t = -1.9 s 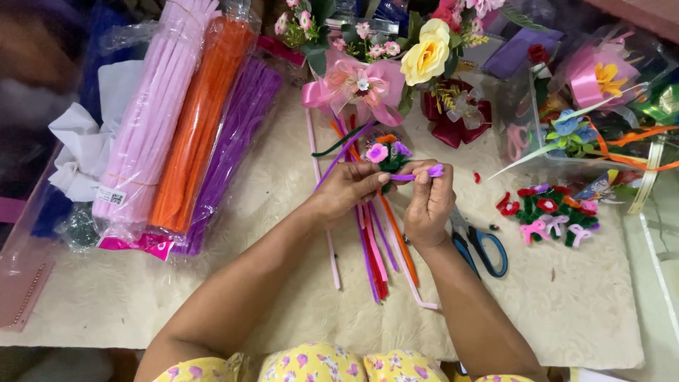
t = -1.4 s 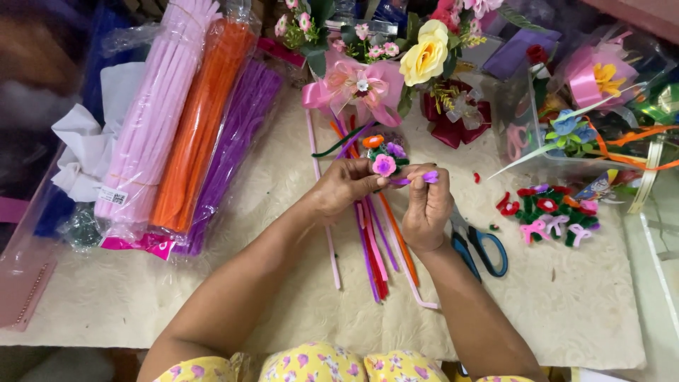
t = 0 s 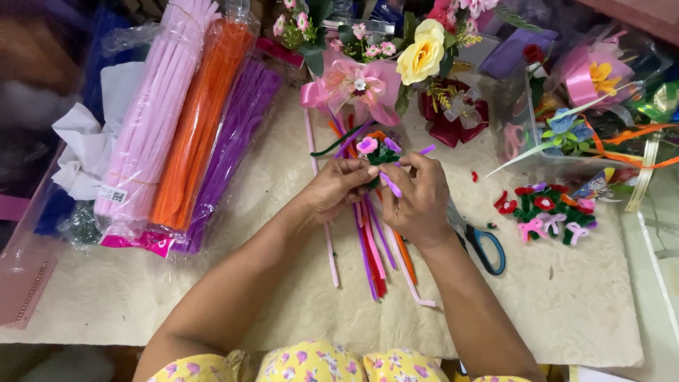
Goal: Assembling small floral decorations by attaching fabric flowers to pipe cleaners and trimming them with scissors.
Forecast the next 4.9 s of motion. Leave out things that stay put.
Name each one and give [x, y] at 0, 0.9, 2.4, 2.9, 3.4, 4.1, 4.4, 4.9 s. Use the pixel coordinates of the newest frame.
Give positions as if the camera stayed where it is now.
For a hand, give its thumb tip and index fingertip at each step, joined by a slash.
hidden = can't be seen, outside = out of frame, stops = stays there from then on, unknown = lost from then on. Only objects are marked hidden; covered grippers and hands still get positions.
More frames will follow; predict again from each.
small pipe-cleaner flower bouquet: [379, 151] [384, 151] [361, 140] [373, 147] [374, 149] stops
short purple pipe cleaner: [401, 172] [396, 178] [383, 162] [385, 179] [379, 187] [377, 188] [374, 180] [372, 182]
left hand: [378, 169]/[376, 176] [380, 172]/[384, 168] [367, 160]/[368, 158] [372, 167]/[374, 159] [381, 176]/[382, 164] [374, 180]/[382, 166] [379, 172]/[383, 164] [379, 171]/[386, 163]
right hand: [390, 175]/[384, 168] [388, 173]/[390, 178] [407, 160]/[395, 173] [400, 175]/[394, 172] [391, 179]/[388, 178] [393, 168]/[394, 167] [391, 169]/[388, 166] [379, 176]/[377, 161]

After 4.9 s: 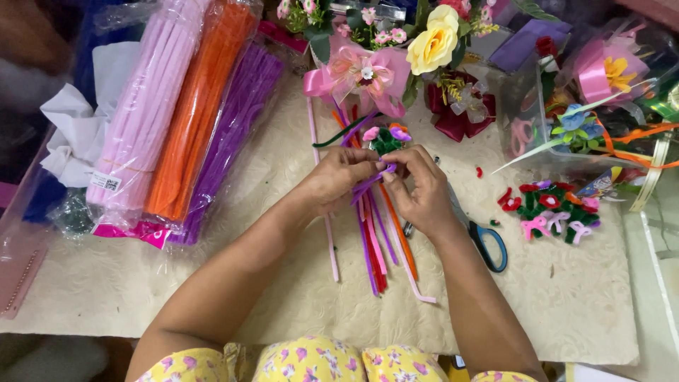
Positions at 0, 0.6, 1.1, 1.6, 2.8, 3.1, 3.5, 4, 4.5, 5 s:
small pipe-cleaner flower bouquet: [385, 141] [388, 146] [387, 148] [389, 151] [395, 152] [396, 154] [390, 143] [396, 137] [389, 141] [393, 141]
short purple pipe cleaner: [377, 176] [378, 180] [384, 184] [385, 191] [387, 190] [389, 191] [388, 185] [381, 169] [371, 156] [368, 151]
left hand: [385, 166]/[392, 157] [382, 173]/[391, 165] [389, 170]/[391, 169] [394, 179]/[396, 170] [390, 169]/[392, 155] [393, 173]/[394, 160] [387, 166]/[380, 151] [390, 172]/[395, 153] [380, 161]/[388, 154] [385, 161]/[383, 169]
right hand: [385, 171]/[383, 155] [394, 168]/[392, 165] [396, 170]/[394, 169] [397, 173]/[399, 175] [400, 168]/[400, 174] [401, 176]/[404, 172] [397, 164]/[397, 160] [398, 157]/[398, 162] [393, 163]/[389, 175] [388, 158]/[388, 149]

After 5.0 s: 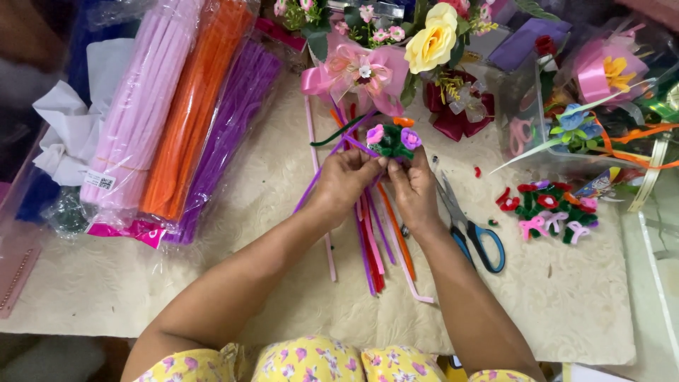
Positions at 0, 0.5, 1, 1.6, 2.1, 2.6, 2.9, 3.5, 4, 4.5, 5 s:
small pipe-cleaner flower bouquet: [393, 140] [391, 138] [405, 133] [393, 139] [386, 143] [391, 140] [392, 140] [388, 141] [388, 141] [381, 136] [393, 138]
short purple pipe cleaner: [368, 151] [377, 159] [391, 157] [388, 164] [381, 169] [390, 166] [390, 170] [391, 166] [392, 166] [386, 157] [391, 159]
left hand: [385, 160]/[383, 168] [390, 158]/[380, 164] [381, 158]/[365, 153] [379, 159]/[380, 158] [376, 164]/[375, 162] [384, 161]/[382, 151] [389, 164]/[387, 151] [387, 163]/[381, 155] [386, 162]/[381, 160] [376, 155]/[374, 153] [389, 168]/[387, 151]
right hand: [388, 157]/[388, 148] [392, 154]/[390, 154] [406, 152]/[403, 154] [391, 160]/[391, 160] [391, 162]/[394, 160] [393, 159]/[390, 159] [393, 160]/[388, 159] [388, 165]/[382, 163] [396, 163]/[396, 163] [389, 164]/[384, 158] [404, 156]/[400, 162]

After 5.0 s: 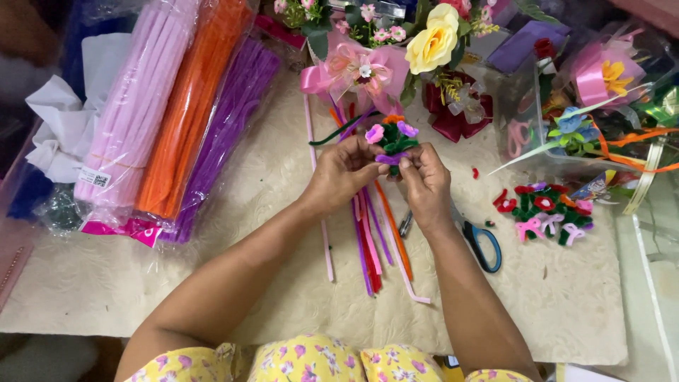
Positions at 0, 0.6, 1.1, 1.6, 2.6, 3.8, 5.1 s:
small pipe-cleaner flower bouquet: [393, 138] [387, 142] [382, 144] [375, 142] [374, 142] [374, 140] [370, 147]
left hand: [388, 168]/[386, 151] [380, 158]/[376, 154] [386, 163]/[385, 160] [374, 166]/[375, 160] [380, 167]/[376, 163] [380, 162]/[379, 153] [373, 171]/[374, 162]
right hand: [403, 157]/[399, 163] [397, 163]/[392, 165] [393, 163]/[387, 166] [391, 163]/[391, 163] [384, 171]/[391, 163] [392, 161]/[391, 160] [385, 169]/[388, 170]

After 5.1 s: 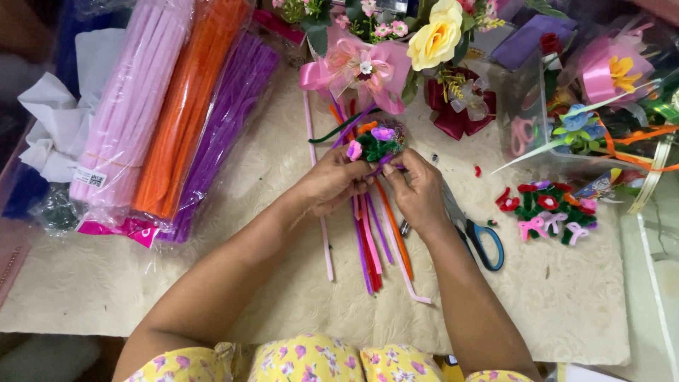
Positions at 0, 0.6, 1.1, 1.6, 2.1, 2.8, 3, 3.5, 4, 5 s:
small pipe-cleaner flower bouquet: [370, 144] [388, 143] [395, 138] [394, 139] [388, 138] [398, 131] [394, 128] [395, 136] [395, 135] [385, 134]
left hand: [373, 169]/[374, 160] [379, 167]/[384, 160] [384, 164]/[383, 143] [383, 166]/[381, 157] [369, 152]/[369, 159] [388, 162]/[385, 142] [383, 158]/[380, 142] [380, 164]/[382, 146] [380, 166]/[383, 144] [386, 161]/[391, 150]
right hand: [386, 167]/[388, 168] [396, 160]/[391, 162] [389, 154]/[388, 152] [397, 158]/[398, 160] [387, 158]/[392, 162] [394, 154]/[397, 151] [388, 159]/[397, 154] [398, 158]/[398, 160] [404, 158]/[405, 162] [427, 149]/[389, 154]

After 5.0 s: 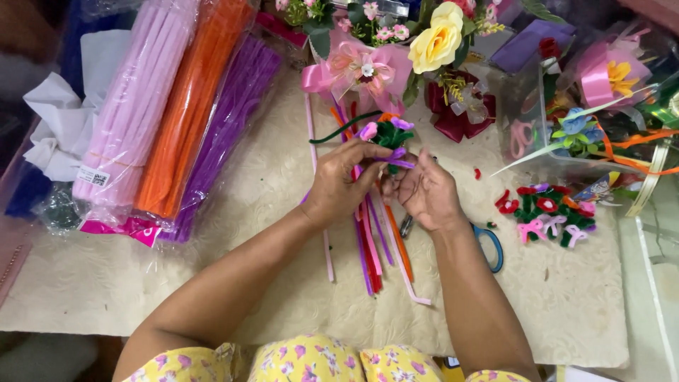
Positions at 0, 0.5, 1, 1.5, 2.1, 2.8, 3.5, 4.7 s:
small pipe-cleaner flower bouquet: [387, 136] [395, 134] [395, 135] [393, 139] [401, 133] [395, 140] [381, 132] [390, 138]
short purple pipe cleaner: [397, 159] [401, 161] [400, 162] [395, 166] [397, 161] [391, 165] [383, 156] [385, 159]
left hand: [388, 162]/[394, 151] [385, 163]/[392, 153] [385, 163]/[391, 157] [381, 163]/[389, 160] [389, 154]/[390, 151] [393, 157]/[395, 148] [378, 153]/[376, 151] [393, 163]/[391, 149]
right hand: [429, 151]/[391, 156] [393, 166]/[382, 179] [390, 165]/[381, 174] [387, 169]/[377, 177] [395, 162]/[383, 169] [387, 171]/[380, 177] [392, 165]/[390, 167] [394, 161]/[393, 164]

